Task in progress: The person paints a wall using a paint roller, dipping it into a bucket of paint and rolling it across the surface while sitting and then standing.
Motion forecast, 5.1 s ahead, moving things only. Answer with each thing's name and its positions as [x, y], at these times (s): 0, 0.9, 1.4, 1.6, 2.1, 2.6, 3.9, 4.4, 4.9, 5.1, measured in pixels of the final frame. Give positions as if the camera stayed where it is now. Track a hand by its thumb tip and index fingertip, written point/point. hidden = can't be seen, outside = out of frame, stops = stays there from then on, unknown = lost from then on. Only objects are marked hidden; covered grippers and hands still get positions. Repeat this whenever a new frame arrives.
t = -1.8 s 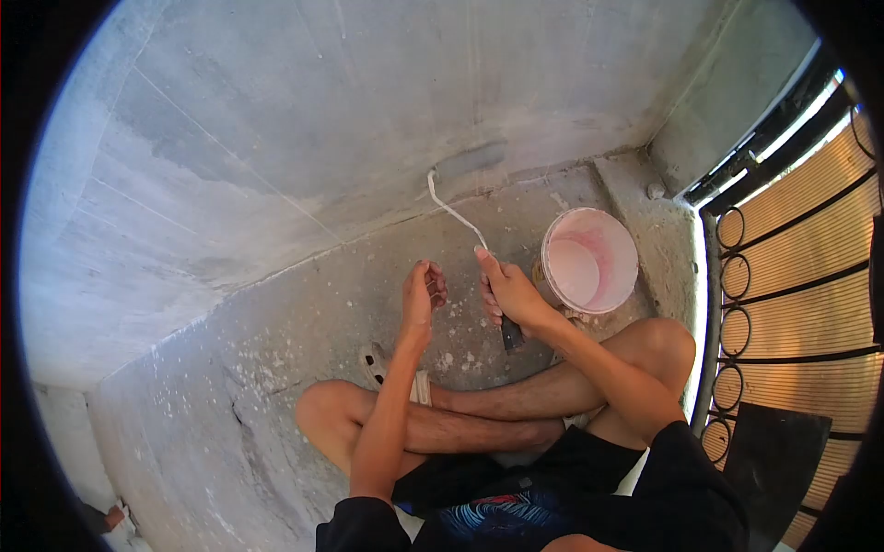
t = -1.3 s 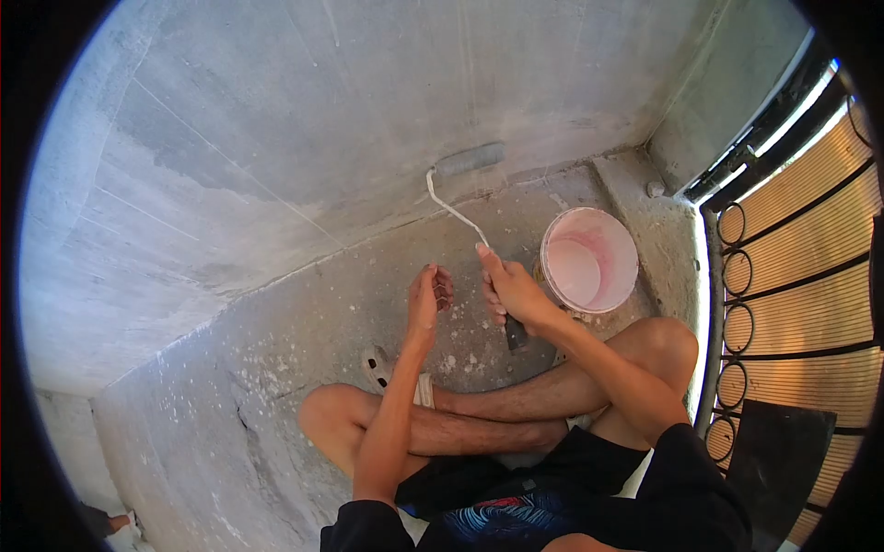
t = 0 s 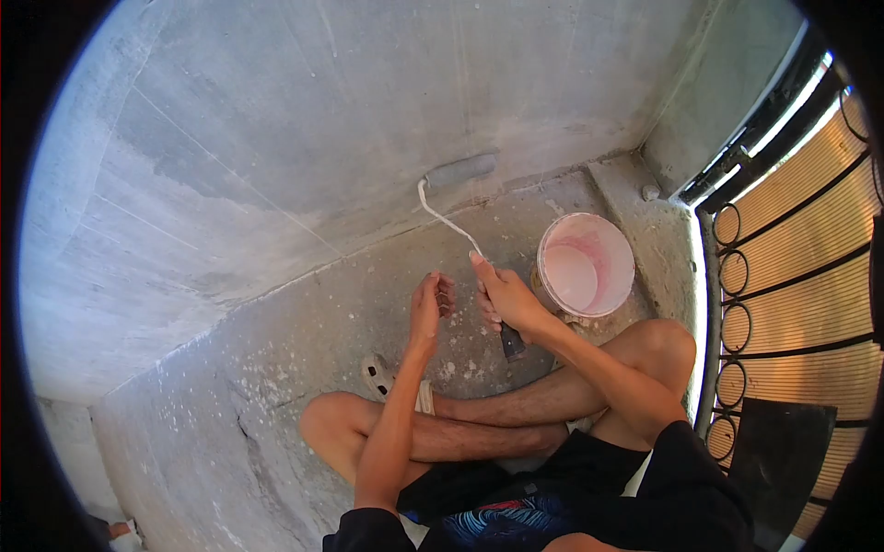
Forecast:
paint roller with black handle: [460, 230] [437, 243] [431, 227] [429, 216] [454, 230] [464, 228] [603, 174] [490, 244] [477, 263] [472, 265]
pink paint bucket: [584, 266] [584, 266] [584, 266] [584, 266] [584, 266] [584, 266] [572, 273] [421, 273] [430, 274] [435, 277]
left hand: [430, 273]/[448, 284] [425, 272]/[446, 282] [423, 272]/[446, 283] [425, 271]/[448, 282] [420, 271]/[444, 283] [420, 270]/[444, 283] [524, 282]/[520, 285] [381, 294]/[377, 295] [394, 298]/[384, 296] [402, 299]/[391, 296]
right hand: [476, 254]/[486, 295] [456, 267]/[463, 302] [451, 261]/[464, 300] [455, 248]/[466, 290] [477, 260]/[482, 298] [488, 252]/[499, 289] [630, 229]/[646, 242] [565, 294]/[578, 288] [530, 301]/[542, 293] [519, 305]/[530, 297]

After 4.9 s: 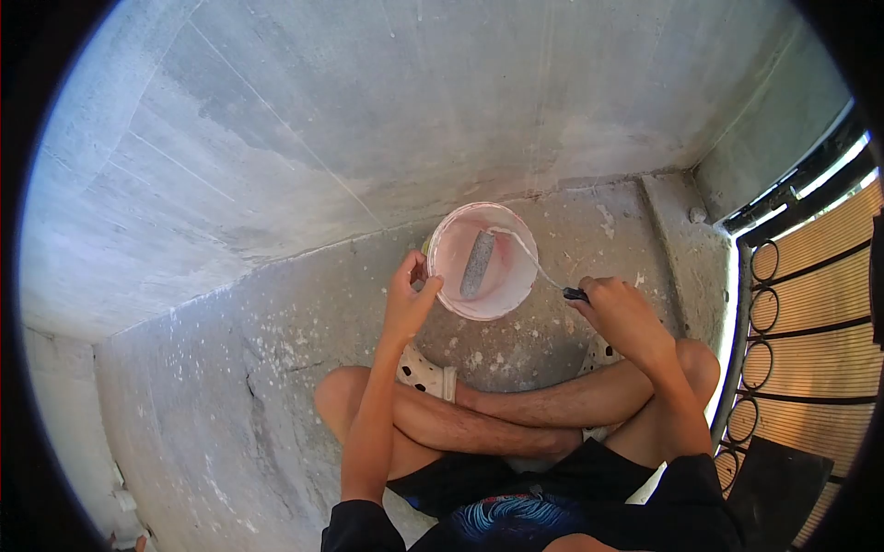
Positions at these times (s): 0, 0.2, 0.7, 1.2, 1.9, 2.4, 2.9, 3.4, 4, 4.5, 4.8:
paint roller with black handle: [530, 257] [526, 258] [525, 262] [526, 267] [524, 272] [529, 268] [559, 240] [688, 135] [636, 184] stops
pink paint bucket: [482, 261] [488, 264] [496, 269] [498, 270] [500, 271] [490, 264] [472, 248] [503, 252] [493, 257] [469, 256] [466, 256]
left hand: [438, 279]/[428, 275] [448, 282]/[436, 277] [458, 287]/[445, 281] [462, 289]/[447, 284] [463, 289]/[448, 284] [445, 277]/[436, 273] [425, 264]/[422, 265] [446, 271]/[450, 253] [435, 271]/[441, 259] [404, 268]/[410, 251] [401, 266]/[409, 253]
right hand: [578, 303]/[590, 298] [567, 306]/[578, 299] [561, 307]/[570, 299] [572, 308]/[568, 298] [557, 309]/[566, 303] [571, 298]/[577, 301] [616, 274]/[612, 284] [683, 208]/[691, 204] [621, 238]/[627, 233] [639, 224]/[638, 234] [638, 224]/[626, 237]

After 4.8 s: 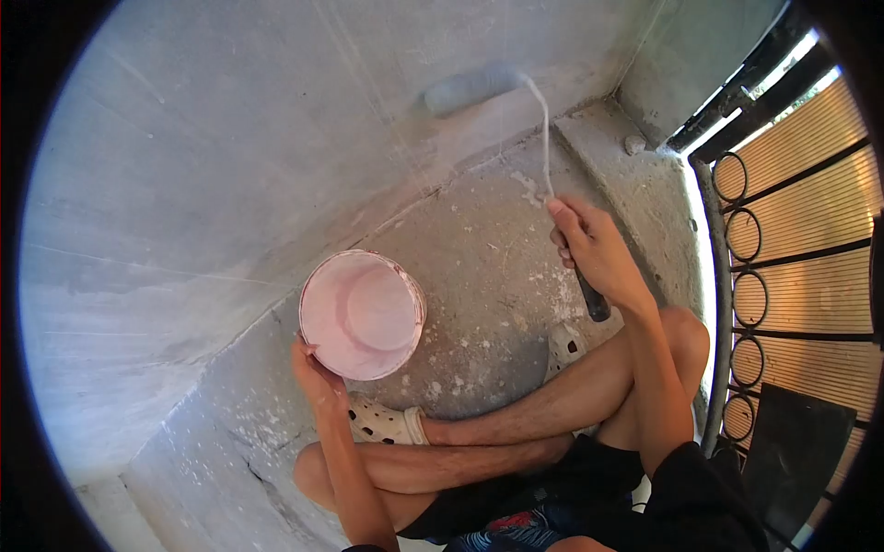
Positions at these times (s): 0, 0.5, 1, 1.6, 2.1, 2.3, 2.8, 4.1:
paint roller with black handle: [547, 149] [530, 174] [531, 162] [567, 93] [562, 142] [548, 172] [635, 55] [595, 145]
right hand: [557, 205]/[548, 221] [543, 225]/[534, 224] [539, 225]/[526, 226] [575, 175]/[541, 164] [576, 195]/[556, 204] [556, 214]/[546, 223] [661, 139]/[635, 124] [613, 193]/[595, 196]

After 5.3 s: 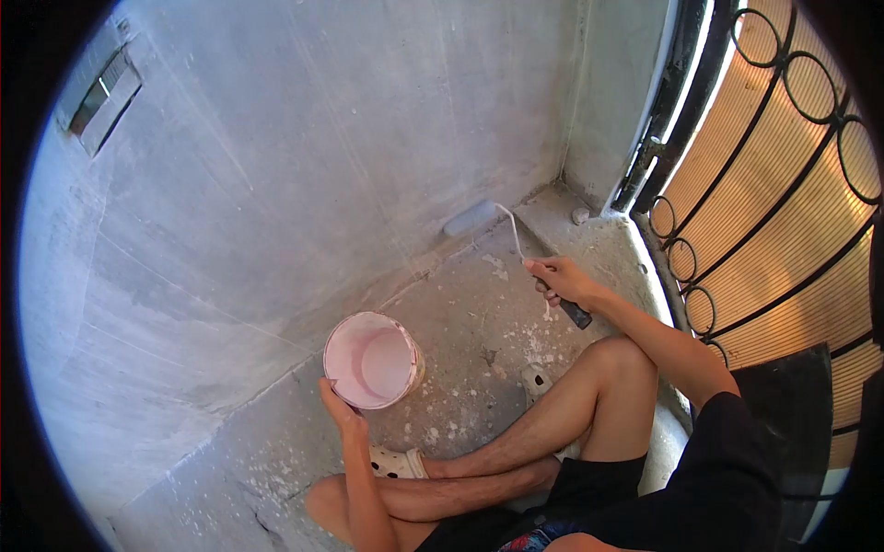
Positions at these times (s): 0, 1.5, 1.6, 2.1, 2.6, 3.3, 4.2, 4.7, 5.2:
paint roller with black handle: [515, 235] [476, 191] [478, 217] [475, 256] [475, 257] [475, 258] [466, 257] [473, 257] [511, 198]
right hand: [526, 266]/[523, 276] [491, 246]/[479, 239] [491, 266]/[481, 260] [484, 292]/[484, 303] [486, 293]/[483, 298] [483, 294]/[482, 298] [477, 294]/[474, 306] [479, 291]/[477, 297] [522, 244]/[508, 252]

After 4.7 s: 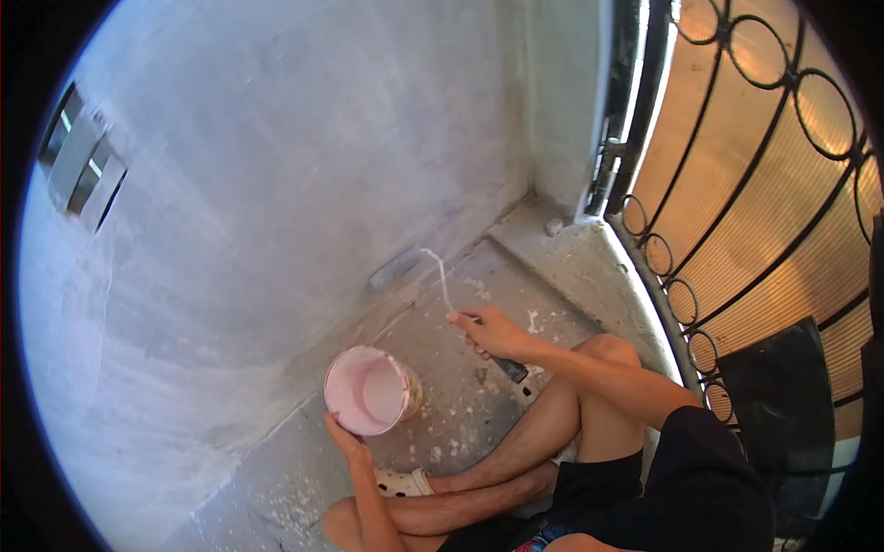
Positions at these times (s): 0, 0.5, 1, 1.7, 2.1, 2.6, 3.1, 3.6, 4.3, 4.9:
paint roller with black handle: [445, 286] [468, 227] [514, 239] [514, 243] [556, 166] [488, 206] [493, 242] [492, 244] [494, 245] [496, 253]
right hand: [453, 317]/[455, 321] [483, 270]/[474, 278] [524, 259]/[523, 269] [526, 259]/[521, 273] [554, 229]/[564, 200] [512, 244]/[521, 241] [520, 268]/[528, 264] stops

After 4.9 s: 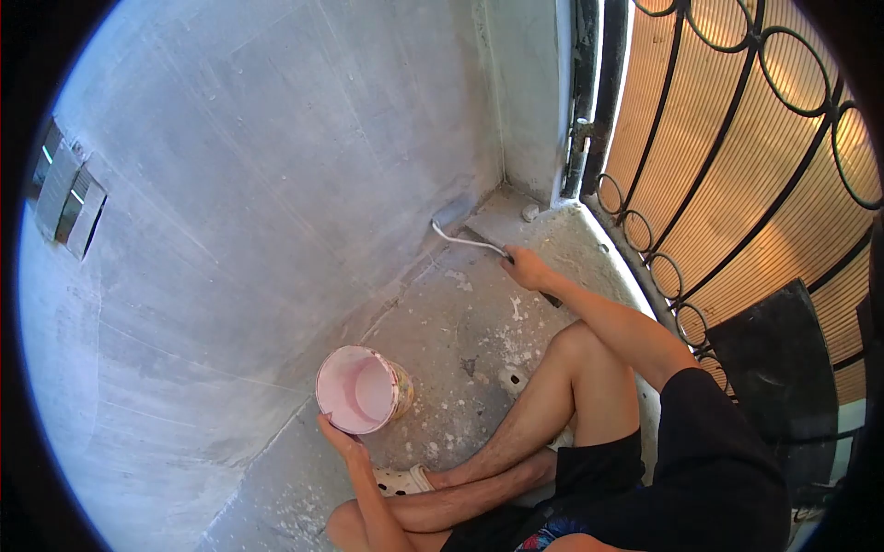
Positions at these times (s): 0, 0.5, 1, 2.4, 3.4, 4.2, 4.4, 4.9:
paint roller with black handle: [472, 243] [464, 251] [467, 236] [485, 156] [503, 193] [482, 199] [471, 203] [479, 194]
right hand: [499, 259]/[504, 256] [494, 270]/[499, 274] [493, 255]/[500, 264] [503, 188]/[507, 192] [499, 211]/[497, 221] [482, 214]/[481, 226] [469, 222]/[468, 236] [470, 217]/[477, 224]

